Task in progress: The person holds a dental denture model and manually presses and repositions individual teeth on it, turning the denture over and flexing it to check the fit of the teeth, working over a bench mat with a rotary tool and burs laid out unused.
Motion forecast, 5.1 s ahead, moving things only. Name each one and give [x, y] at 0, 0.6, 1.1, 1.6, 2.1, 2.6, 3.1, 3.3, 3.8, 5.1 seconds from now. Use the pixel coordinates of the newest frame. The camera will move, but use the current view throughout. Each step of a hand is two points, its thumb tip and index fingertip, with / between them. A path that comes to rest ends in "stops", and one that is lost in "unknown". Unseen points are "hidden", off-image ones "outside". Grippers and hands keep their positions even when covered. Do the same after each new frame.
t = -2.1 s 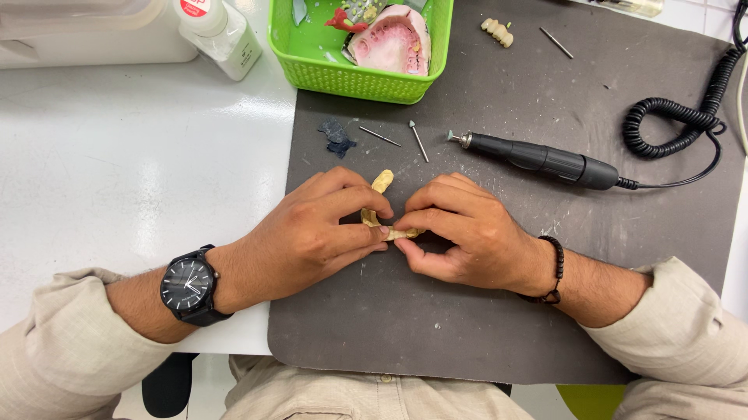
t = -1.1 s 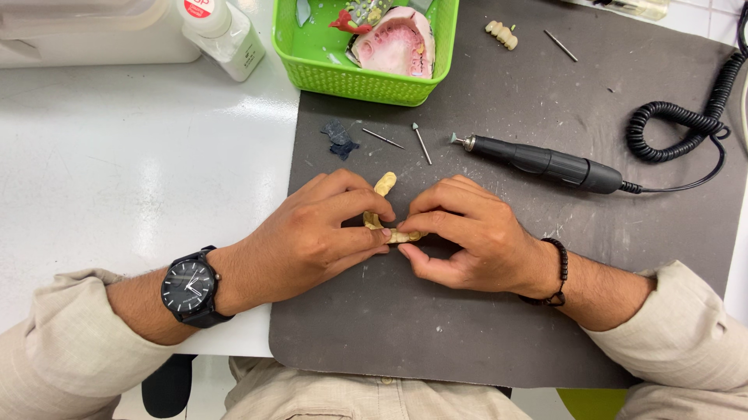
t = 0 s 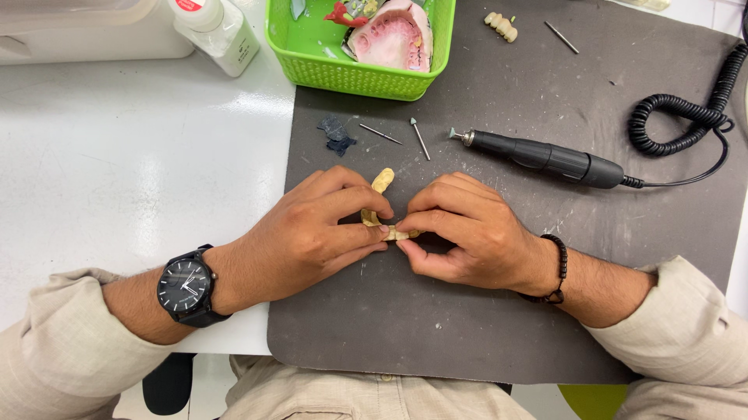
yellow dental arch model with teeth: [381, 224] [381, 225] [381, 224] [378, 224] [379, 224] [383, 225] [384, 225] [384, 225] [390, 227] [398, 223]
right hand: [405, 243]/[402, 226] [407, 246]/[403, 225] [404, 246]/[402, 227] [401, 236]/[404, 224] [404, 243]/[402, 229] [406, 246]/[403, 228] [408, 245]/[404, 228] [407, 246]/[404, 229] [414, 248]/[413, 232] [433, 245]/[425, 208]

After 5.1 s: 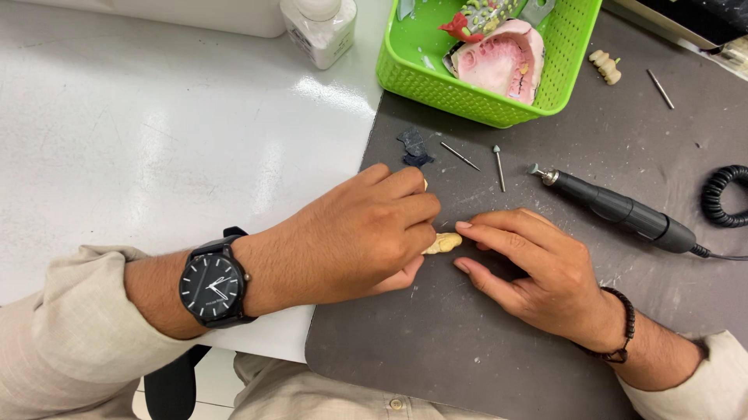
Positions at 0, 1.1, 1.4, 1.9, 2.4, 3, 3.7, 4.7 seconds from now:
yellow dental arch model with teeth: [435, 238] [407, 232] [408, 228] [424, 217] [419, 222] [418, 224] [414, 231] [419, 230]
left hand: [412, 261]/[407, 247] [395, 248]/[389, 234] [401, 242]/[396, 230] [410, 245]/[413, 219] [409, 249]/[410, 228] [409, 250]/[407, 230] [410, 257]/[406, 237] [412, 258]/[416, 233]
right hand: [461, 264]/[464, 227] [424, 247]/[427, 227] [427, 241]/[427, 220] [436, 229]/[438, 206] [435, 235]/[439, 214] [433, 236]/[435, 217] [427, 245]/[434, 228] [427, 248]/[431, 223]

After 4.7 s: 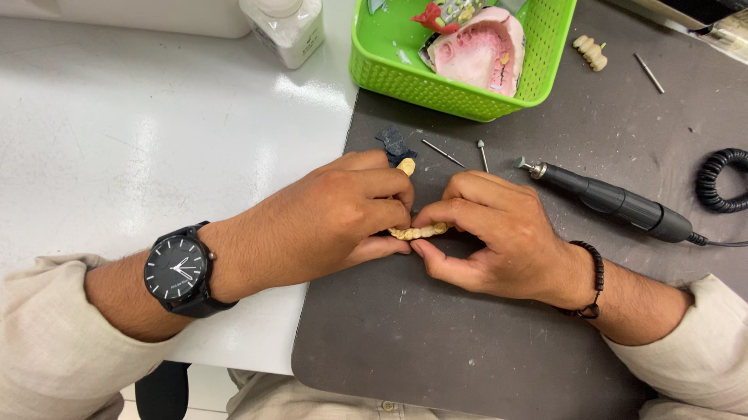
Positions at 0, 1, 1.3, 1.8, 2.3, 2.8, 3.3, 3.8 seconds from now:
yellow dental arch model with teeth: [410, 230] [411, 229] [403, 221] [414, 212] [425, 216] [417, 216] [409, 215] [417, 220]
left hand: [403, 259]/[407, 233] [399, 261]/[397, 233] [391, 242]/[406, 235] [393, 240]/[412, 228] [414, 235]/[426, 211] [416, 244]/[421, 206] [390, 241]/[401, 231] [399, 252]/[409, 228]
right hand: [420, 248]/[422, 221] [432, 243]/[427, 213] [432, 242]/[431, 221] [431, 237]/[431, 210] [429, 226]/[445, 196] [428, 224]/[446, 199] [430, 228]/[427, 204] [425, 237]/[426, 214]

